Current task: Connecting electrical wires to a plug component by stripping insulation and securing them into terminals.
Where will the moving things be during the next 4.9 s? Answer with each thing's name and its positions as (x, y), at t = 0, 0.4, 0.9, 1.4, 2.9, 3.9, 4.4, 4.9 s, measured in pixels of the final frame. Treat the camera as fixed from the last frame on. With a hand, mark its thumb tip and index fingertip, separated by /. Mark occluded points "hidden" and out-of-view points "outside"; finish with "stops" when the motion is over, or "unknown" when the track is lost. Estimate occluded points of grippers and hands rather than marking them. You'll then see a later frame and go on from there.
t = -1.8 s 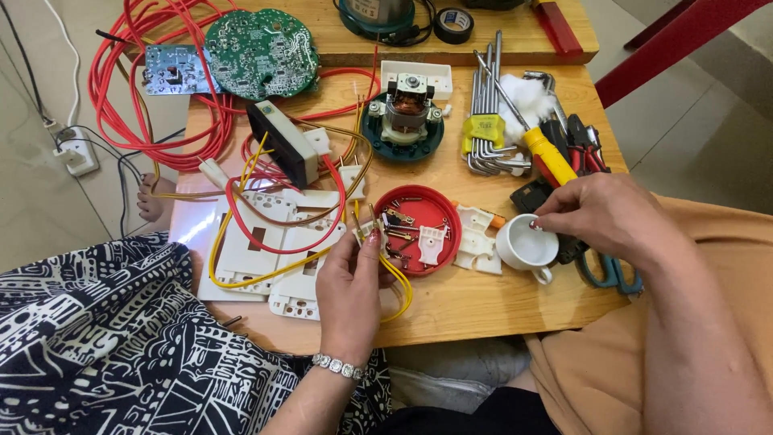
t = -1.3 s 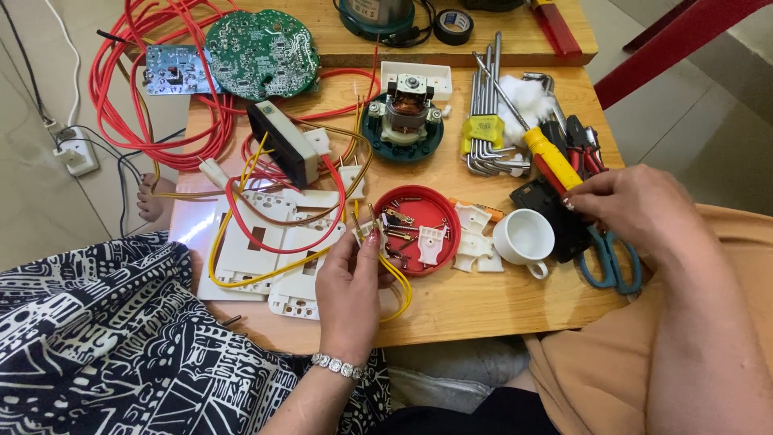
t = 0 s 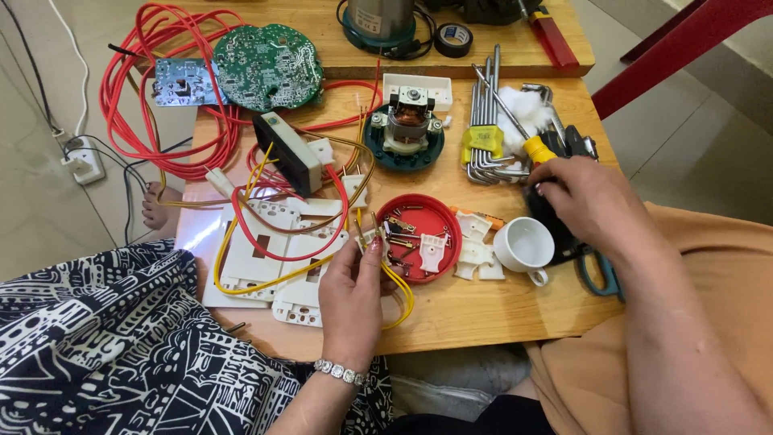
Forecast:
small white cup: (524, 245) (524, 245) (524, 245) (524, 245) (527, 202) stops
black terminal block: (551, 220) (543, 172) (478, 158) (411, 183) stops
white plastic plug cover: (476, 254) (476, 254) (476, 254) (476, 254) (476, 254) (473, 258) (478, 257) (497, 236)
right hand: (550, 189)/(535, 185) (583, 149)/(586, 141) (523, 154)/(513, 132) (470, 191)/(466, 137) (554, 191)/(555, 193) (474, 230)/(477, 226) (514, 242)/(515, 242) (506, 257)/(526, 260)

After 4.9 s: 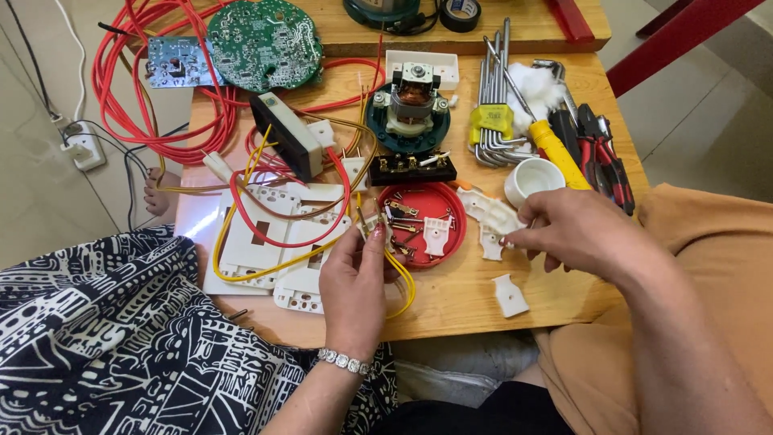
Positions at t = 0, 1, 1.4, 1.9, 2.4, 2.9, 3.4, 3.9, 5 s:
white plastic plug cover: (510, 296) (511, 297) (510, 300) (507, 296) (503, 303) (506, 222) (502, 225) (506, 221) (499, 214)
left hand: (380, 234)/(388, 231) (382, 235)/(390, 231) (376, 232)/(378, 226) (374, 232)/(371, 223) (380, 233)/(390, 236) (380, 232)/(389, 238) (381, 234)/(389, 242) (382, 235)/(390, 244) (380, 234)/(389, 236)
right hand: (511, 244)/(532, 248) (502, 295)/(532, 296) (502, 288)/(518, 283) (525, 274)/(519, 258) (502, 333)/(497, 286) (528, 225)/(512, 221) (523, 233)/(514, 213) (518, 233)/(514, 210) (520, 223)/(509, 210)

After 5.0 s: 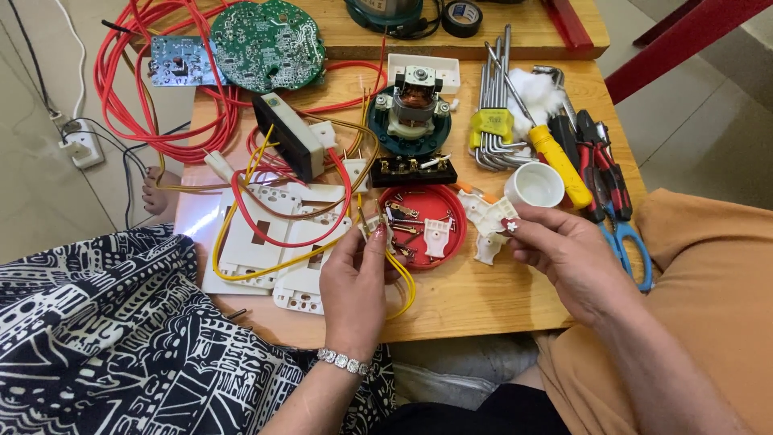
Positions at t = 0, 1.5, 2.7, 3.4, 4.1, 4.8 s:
white two-pin plug with yellow wire: (373, 226) (372, 226) (396, 225) (401, 226) (402, 216) (406, 216)
white plastic plug cover: (436, 237) (453, 193) (441, 185) (407, 218) (402, 210) (406, 210)
left hand: (382, 234)/(390, 236) (382, 234)/(388, 239) (374, 227)/(394, 225) (379, 222)/(398, 226) (409, 224)/(399, 206) (413, 222)/(401, 198)
right hand: (520, 226)/(509, 212) (463, 216)/(458, 198) (459, 207)/(437, 187) (430, 226)/(414, 197) (430, 229)/(421, 201) (432, 224)/(416, 204)

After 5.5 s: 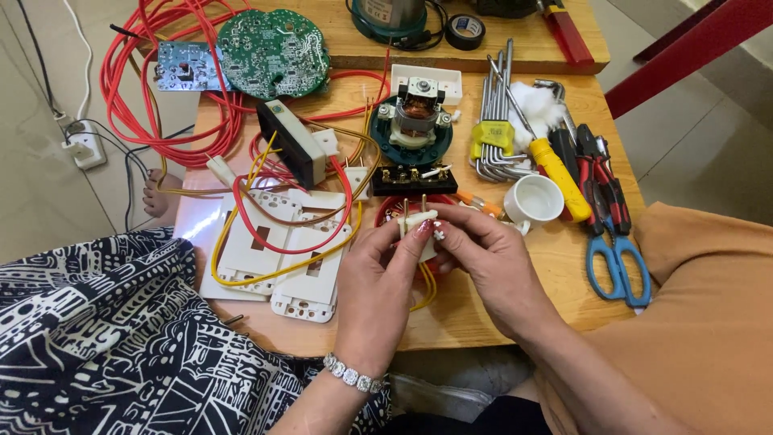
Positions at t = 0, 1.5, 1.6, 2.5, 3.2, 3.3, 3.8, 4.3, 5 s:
white two-pin plug with yellow wire: (418, 230) (418, 216) (419, 215) (409, 221) (421, 240) (438, 259) (443, 279) (429, 269) (415, 242)
white plastic plug cover: (419, 224) (419, 214) (420, 213) (410, 220) (421, 240) (438, 259) (443, 279) (429, 269) (415, 242)
left hand: (423, 232)/(428, 235) (404, 213)/(422, 218) (398, 203)/(424, 211) (402, 226)/(419, 228) (417, 234)/(419, 229) (435, 259)/(444, 251) (440, 278)/(446, 286) (427, 266)/(438, 272) (421, 252)/(406, 255)
right hand: (442, 231)/(428, 213) (429, 229)/(420, 246) (432, 224)/(421, 241) (425, 248)/(416, 252) (452, 209)/(440, 205) (454, 221)/(438, 203) (443, 239)/(431, 246) (445, 237)/(435, 237) (443, 233)/(431, 234)

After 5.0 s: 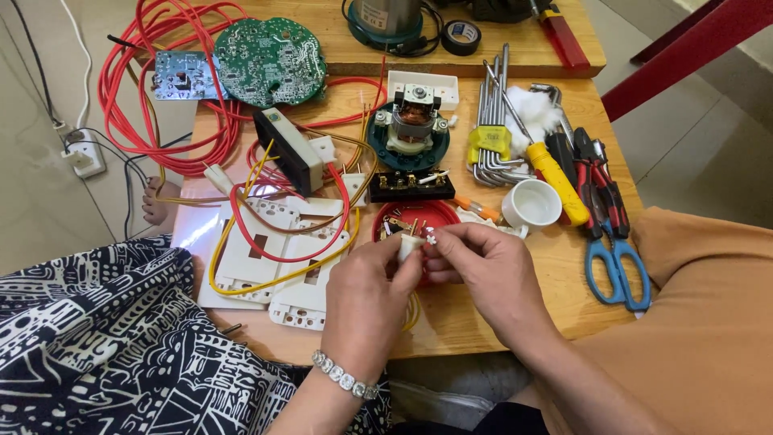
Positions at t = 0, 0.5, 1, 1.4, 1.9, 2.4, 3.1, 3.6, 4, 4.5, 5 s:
white two-pin plug with yellow wire: (411, 248) (422, 244) (440, 245) (456, 236) (472, 229) stops
white plastic plug cover: (411, 248) (422, 244) (440, 245) (456, 236) (472, 229) stops
left hand: (416, 258)/(402, 261) (426, 257)/(414, 228) (440, 270)/(422, 236) (388, 265)/(390, 251) (392, 256)/(381, 237) (403, 244)/(397, 234) (434, 233)/(438, 233) (447, 225)/(441, 224) (447, 234)/(436, 225) (443, 231)/(431, 224) (430, 228)/(426, 224)
right hand: (439, 239)/(427, 239) (446, 232)/(429, 238) (452, 237)/(434, 226) (467, 224)/(456, 211) (484, 224)/(476, 199) (485, 222)/(479, 197) stops

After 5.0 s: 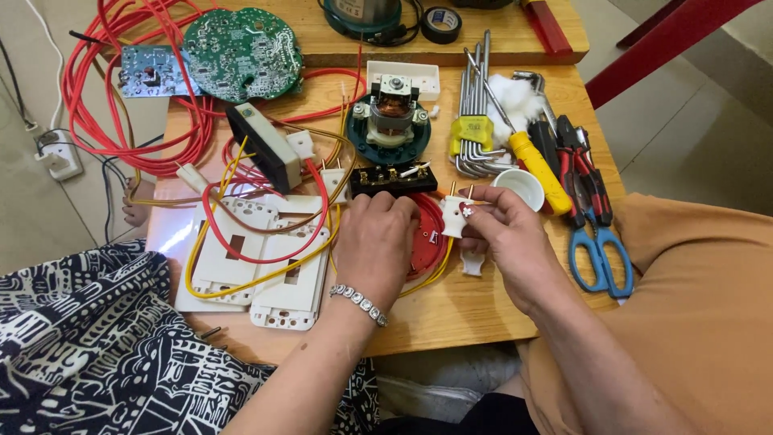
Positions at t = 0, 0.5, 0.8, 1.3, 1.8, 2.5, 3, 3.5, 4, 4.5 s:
white two-pin plug with yellow wire: (455, 216) (455, 218) (455, 218) (454, 218) (436, 226) (421, 231) (418, 232) (423, 223) (417, 210) (389, 201)
white plastic plug cover: (455, 216) (455, 218) (455, 218) (454, 218) (436, 226) (421, 231) (418, 232) (423, 223) (417, 210) (389, 201)
left hand: (412, 222)/(409, 219) (421, 233)/(416, 227) (424, 232)/(419, 232) (407, 216)/(408, 210) (396, 225)/(400, 214) (421, 230)/(424, 222) (423, 226)/(401, 201) (404, 217)/(404, 192) (437, 251)/(408, 199) (394, 227)/(387, 204)
right hand: (465, 210)/(464, 193) (467, 211)/(465, 196) (464, 211)/(464, 196) (465, 212)/(463, 194) (445, 217)/(443, 200) (433, 220)/(427, 205) (431, 223)/(426, 206) (437, 212)/(432, 199) (457, 192)/(456, 173) (426, 231)/(435, 169)

